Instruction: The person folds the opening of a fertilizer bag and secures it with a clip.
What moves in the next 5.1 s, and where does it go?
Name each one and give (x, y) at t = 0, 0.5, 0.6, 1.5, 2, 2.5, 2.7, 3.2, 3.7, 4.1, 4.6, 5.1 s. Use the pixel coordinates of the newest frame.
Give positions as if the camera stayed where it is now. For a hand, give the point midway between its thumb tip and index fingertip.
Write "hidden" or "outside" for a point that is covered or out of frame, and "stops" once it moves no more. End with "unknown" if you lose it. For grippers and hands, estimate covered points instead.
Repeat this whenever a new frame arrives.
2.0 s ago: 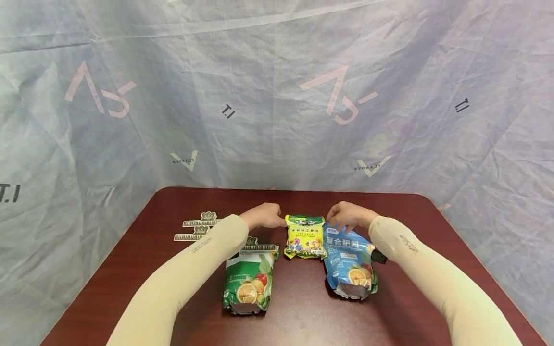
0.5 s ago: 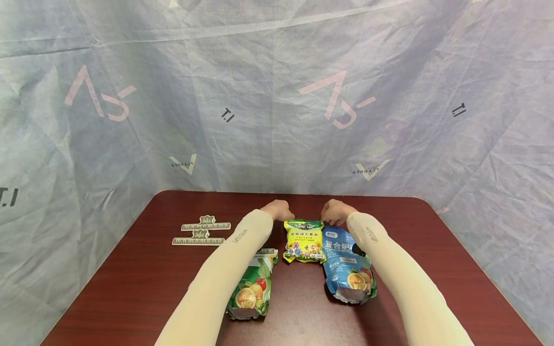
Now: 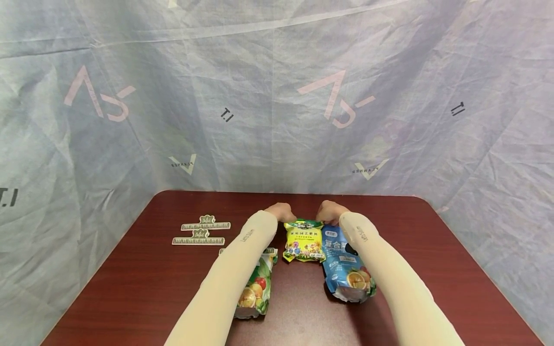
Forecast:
left hand: (330, 224) (299, 222) (300, 221) (299, 218) (295, 219) (295, 220) (297, 220) (296, 220) (297, 221) (298, 220) stops
right hand: (283, 217) (317, 221) (317, 221) (316, 219) (314, 217) (312, 217) (312, 216) (310, 215) (311, 216) (313, 218) stops

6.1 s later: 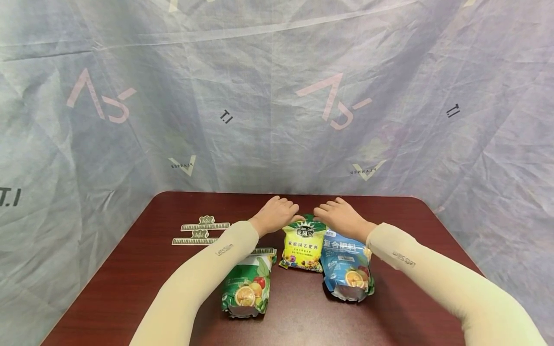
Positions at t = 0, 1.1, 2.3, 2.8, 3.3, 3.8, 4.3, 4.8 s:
yellow and green fertilizer bag: (303, 244) (303, 249) (302, 258) stops
left hand: (297, 218) (296, 228) (296, 242) stops
right hand: (318, 222) (319, 230) (317, 241) (318, 243) (320, 242) (322, 252) (318, 250) (313, 250)

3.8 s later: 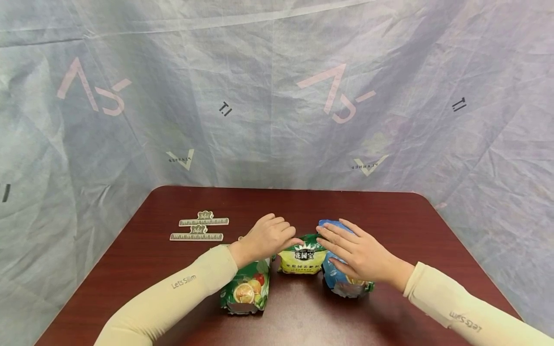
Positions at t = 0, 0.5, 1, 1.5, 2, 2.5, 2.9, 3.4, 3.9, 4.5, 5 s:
right hand: (325, 250) (321, 248) (315, 248) (313, 248) (317, 251) (317, 253) (317, 252) (317, 251) (317, 251) (317, 251) (320, 256)

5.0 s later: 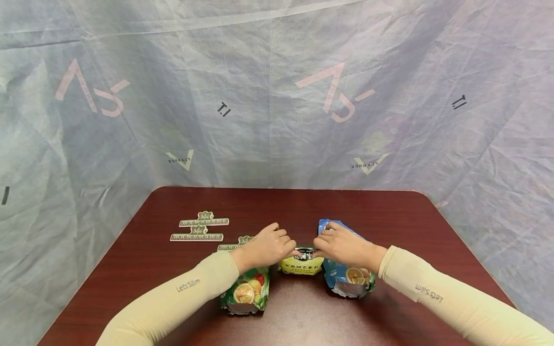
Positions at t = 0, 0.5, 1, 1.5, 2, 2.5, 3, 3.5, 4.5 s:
left hand: (293, 253) (290, 256) (286, 256) (284, 256) (282, 254) (281, 251) (280, 250) (280, 248) (249, 231)

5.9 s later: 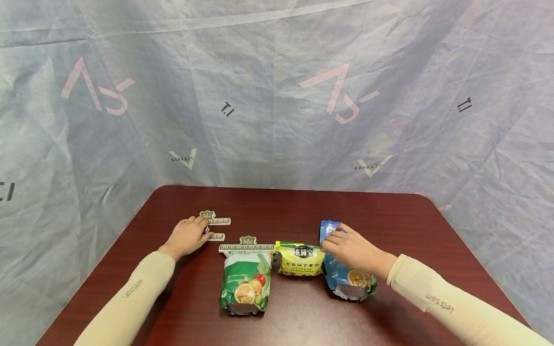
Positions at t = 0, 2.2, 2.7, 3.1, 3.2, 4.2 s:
wide pale bag clip: (202, 235) hidden hidden hidden (223, 221) (247, 223)

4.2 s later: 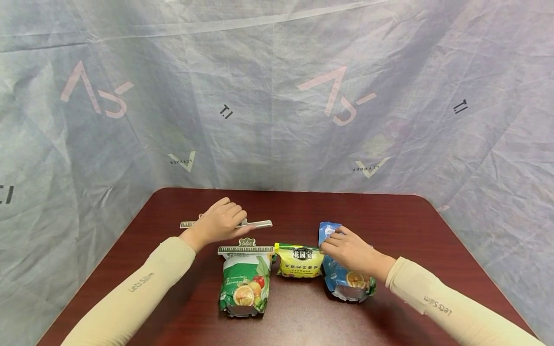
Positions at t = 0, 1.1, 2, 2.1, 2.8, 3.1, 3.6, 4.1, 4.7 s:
wide pale bag clip: (246, 225) (271, 238) (288, 241) (289, 241) (293, 244) (295, 244) (298, 244) (304, 245) (309, 247)
left hand: (247, 223) (272, 233) (289, 244) (290, 244) (294, 247) (297, 247) (299, 246) (306, 249) (312, 248)

